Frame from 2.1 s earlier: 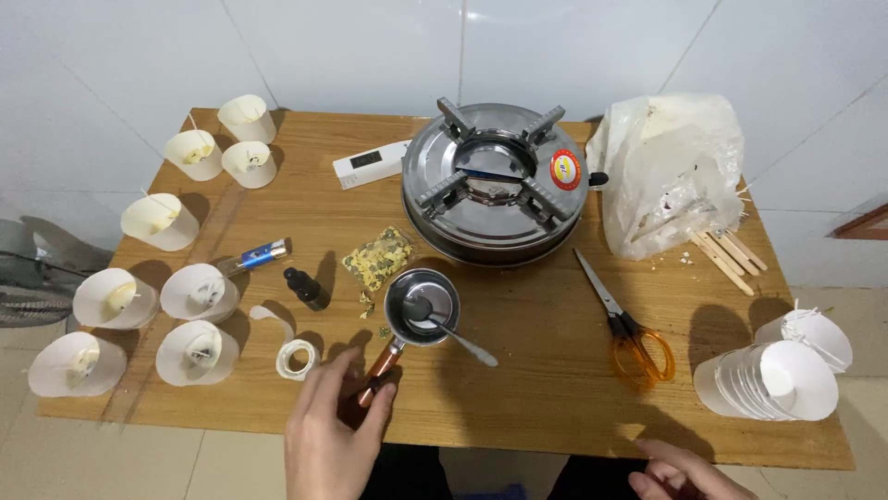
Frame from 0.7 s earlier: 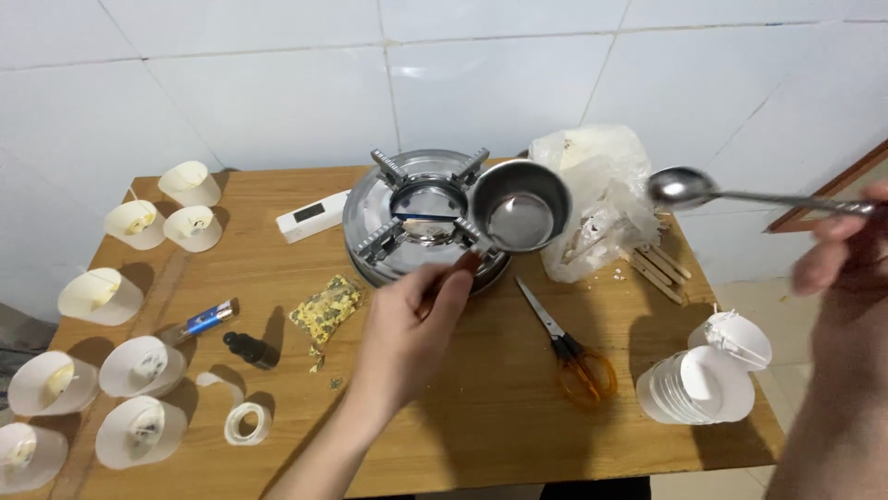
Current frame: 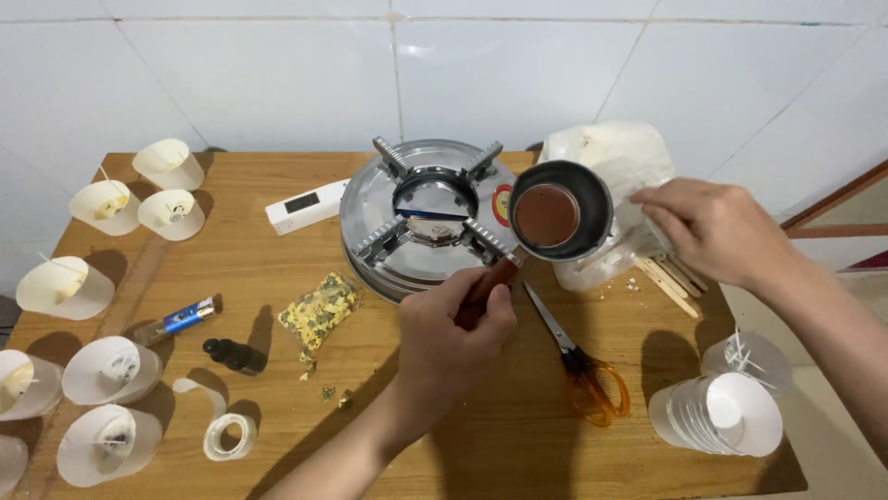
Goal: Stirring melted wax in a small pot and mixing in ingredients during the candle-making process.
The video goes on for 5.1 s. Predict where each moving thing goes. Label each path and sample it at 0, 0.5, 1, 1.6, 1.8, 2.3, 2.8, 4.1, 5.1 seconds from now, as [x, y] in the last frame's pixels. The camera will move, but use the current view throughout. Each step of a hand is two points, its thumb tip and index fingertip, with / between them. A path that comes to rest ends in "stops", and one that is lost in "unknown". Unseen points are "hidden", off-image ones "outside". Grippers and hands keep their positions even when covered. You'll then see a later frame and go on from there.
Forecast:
small steel pot with wooden handle: [558, 214] [541, 206] [547, 207] [550, 210] [552, 213] [560, 242] [566, 248] [551, 225] [548, 228]
metal spoon: [693, 229] [630, 234] [658, 184] [662, 197] [665, 210] [717, 198] [627, 236] [644, 197] [698, 221]
left hand: [498, 292]/[496, 293] [491, 281]/[493, 290] [493, 282]/[493, 295] [496, 286]/[487, 305] [498, 286]/[486, 313] [511, 301]/[484, 329] [510, 307]/[492, 333] [498, 285]/[490, 320] [499, 287]/[492, 321]
right hand: [647, 212]/[632, 199] [640, 224]/[625, 243] [675, 174]/[657, 184] [697, 191]/[675, 190] [715, 199]/[695, 199] [775, 179]/[753, 179] [711, 246]/[682, 239] [660, 196]/[638, 194] [744, 210]/[725, 211]

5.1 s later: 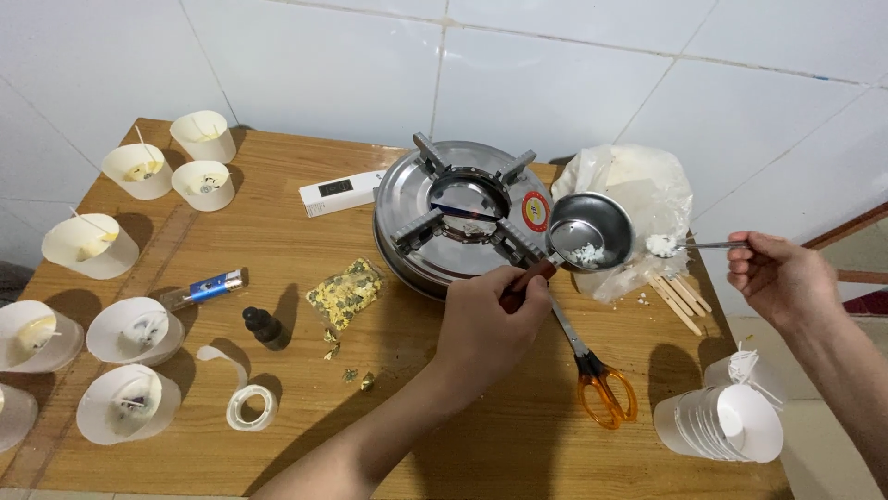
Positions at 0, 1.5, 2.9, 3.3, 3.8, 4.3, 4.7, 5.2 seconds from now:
small steel pot with wooden handle: [587, 233] [620, 267] [618, 257] [554, 220] [468, 323] [467, 366] [464, 362] [464, 352]
metal spoon: [708, 246] [692, 289] [759, 276] [739, 243] [538, 354] [521, 401] [512, 405] [525, 389]
left hand: [541, 282]/[529, 314] [566, 301]/[546, 324] [563, 296]/[561, 303] [482, 264]/[439, 297] [420, 388]/[420, 372] [437, 432]/[419, 426] [443, 428]/[423, 427] [446, 422]/[434, 403]
right hand: [751, 239]/[734, 238] [784, 313]/[745, 306] [880, 319]/[834, 301] [830, 290]/[811, 266] [597, 416]/[603, 401] [584, 462]/[568, 444] [562, 447]/[542, 440] [566, 410]/[560, 403]

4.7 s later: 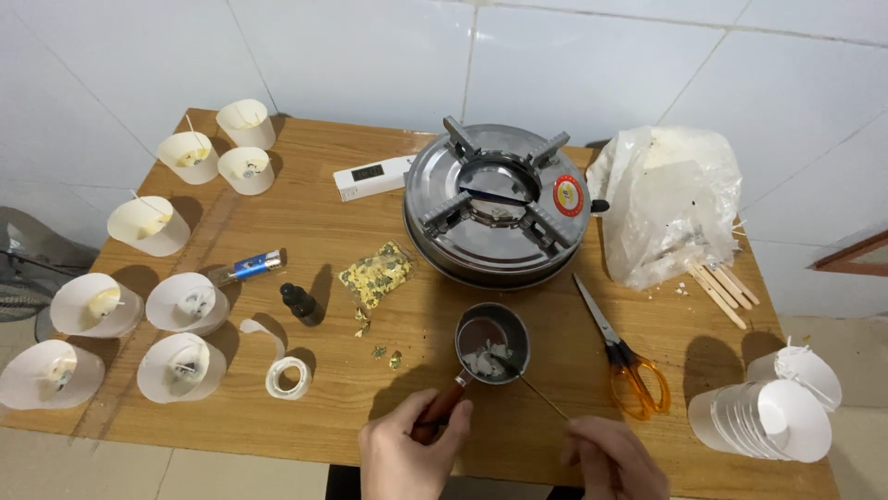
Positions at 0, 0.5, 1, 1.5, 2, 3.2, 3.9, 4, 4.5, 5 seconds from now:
small steel pot with wooden handle: [490, 346] [490, 337] [499, 330] [498, 332] [508, 319] [492, 297] [515, 224] stops
metal spoon: [536, 389] [550, 374] [549, 364] [530, 353] [530, 353] [528, 326] [538, 259] stops
dropper with black cap: [293, 294] [293, 294] [293, 294] [293, 294] [293, 294] [522, 184] [555, 143] [551, 146] [547, 152] [549, 153]
left hand: [467, 409]/[448, 407] [470, 403]/[459, 385] [477, 402]/[467, 367] [474, 398]/[471, 370] [447, 421]/[465, 398] [456, 370]/[434, 361] [456, 270]/[421, 259] [456, 271]/[421, 259] [453, 272]/[434, 259] [453, 272]/[434, 258]
right hand: [587, 434]/[566, 425] [593, 398]/[586, 391] [564, 399]/[572, 373] [611, 432]/[616, 406] [336, 360]/[338, 341] [544, 184]/[536, 189] [568, 132]/[576, 145] [565, 136]/[573, 147] [559, 140]/[561, 148] [562, 142]/[566, 146]

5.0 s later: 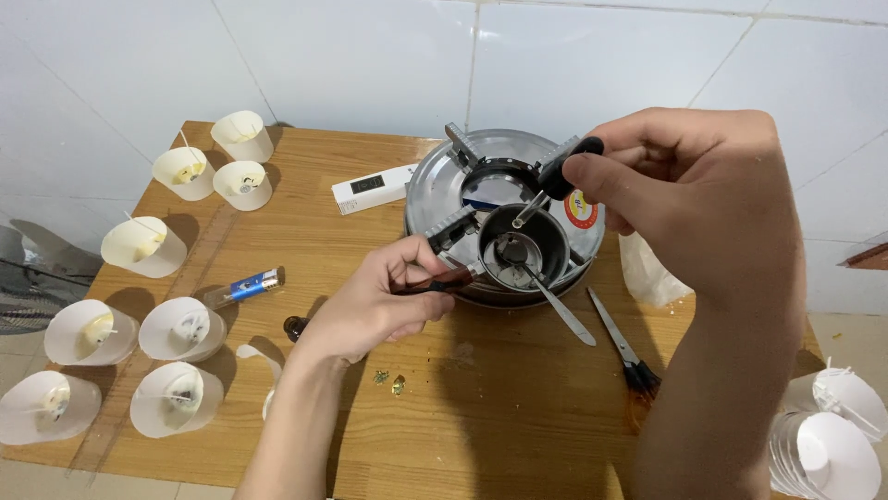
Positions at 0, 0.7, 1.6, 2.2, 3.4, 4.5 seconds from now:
small steel pot with wooden handle: [520, 250] [521, 250] [521, 252] [518, 250] [512, 245] [276, 158]
metal spoon: [547, 290] [546, 293] [545, 294] [542, 294] [537, 288] [314, 158]
dropper with black cap: [558, 176] [558, 177] [555, 179] [552, 179] [529, 180] [290, 297]
left hand: [455, 303]/[433, 288] [454, 303]/[430, 290] [453, 304]/[426, 291] [451, 303]/[422, 291] [443, 298]/[416, 287] [267, 225]/[236, 237]
right hand: [573, 163]/[578, 168] [574, 165]/[579, 165] [572, 167]/[573, 172] [571, 159]/[571, 161] [561, 151]/[540, 156] [294, 303]/[295, 293]

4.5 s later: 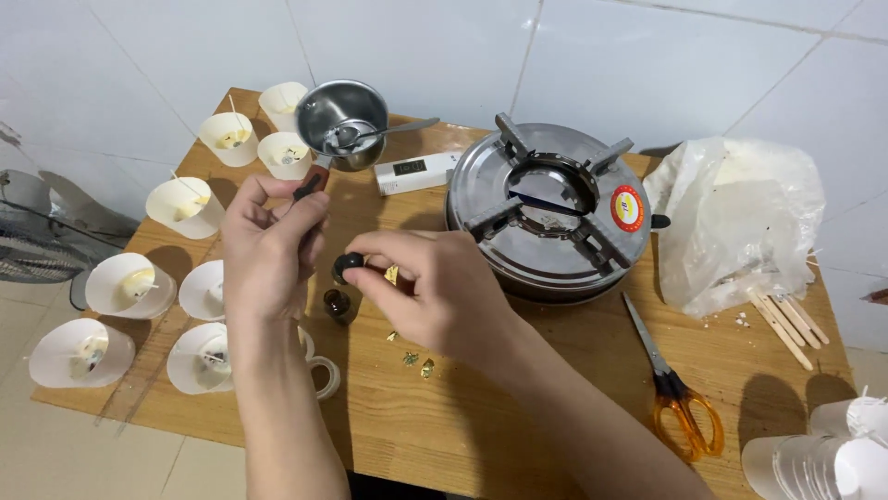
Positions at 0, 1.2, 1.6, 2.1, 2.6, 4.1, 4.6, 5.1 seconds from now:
small steel pot with wooden handle: [340, 129] [434, 131] [574, 106] [586, 87] [557, 131] [559, 155] [560, 147] [557, 144]
metal spoon: [382, 132] [477, 152] [638, 112] [652, 77] [616, 96] [597, 118] [626, 107] [640, 127]
dropper with black cap: [347, 268] hidden [337, 293] stops
left hand: [323, 195]/[293, 204] [398, 214]/[374, 217] [519, 176]/[508, 181] [536, 178]/[516, 161] [494, 195]/[486, 176] [499, 199]/[485, 195] [493, 199]/[477, 193] [490, 201]/[471, 196]
right hand: [351, 274]/[354, 265] [666, 137]/[670, 97] [653, 119]/[658, 113] [697, 70]/[675, 63] [665, 76]/[635, 74] [639, 87]/[605, 113] [683, 62]/[644, 97] [698, 68]/[649, 118]

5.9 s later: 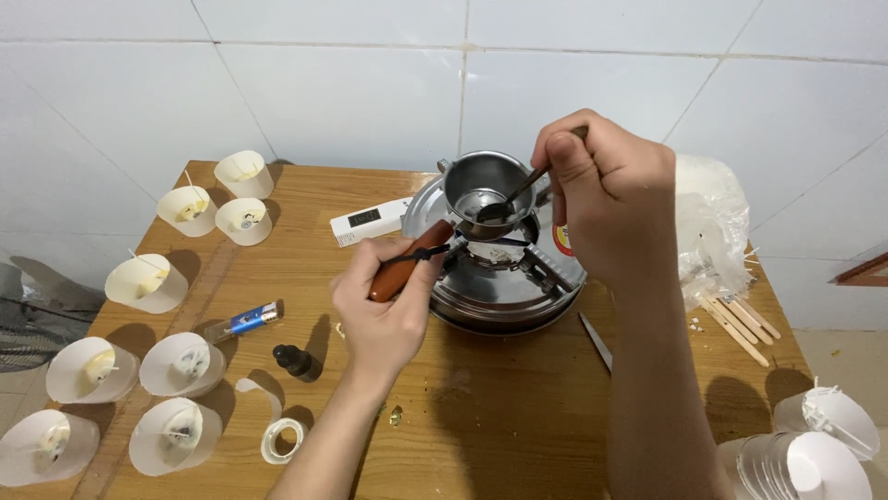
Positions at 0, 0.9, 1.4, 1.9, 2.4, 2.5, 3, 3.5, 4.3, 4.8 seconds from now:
small steel pot with wooden handle: [486, 199] [474, 191] [470, 190] [480, 194] [479, 191] [483, 194] [469, 183] [474, 179] [476, 186] [483, 186]
metal spoon: [529, 181] [525, 178] [489, 181] [531, 167] [525, 181] [537, 176] [503, 177] [491, 158] [492, 180] [503, 165]
left hand: [430, 255]/[415, 250] [428, 252]/[408, 251] [425, 251]/[404, 250] [433, 257]/[412, 258] [429, 260]/[410, 259] [436, 260]/[413, 261] [419, 258]/[393, 259] [424, 258]/[403, 247] [429, 255]/[409, 254] [430, 259]/[411, 255]
right hand: [557, 130]/[538, 172] [548, 129]/[534, 173] [519, 151]/[498, 176] [563, 127]/[543, 166] [559, 126]/[532, 173] [571, 126]/[549, 168] [549, 134]/[524, 166] [531, 137]/[506, 160] [524, 145]/[506, 177] [540, 140]/[516, 164]

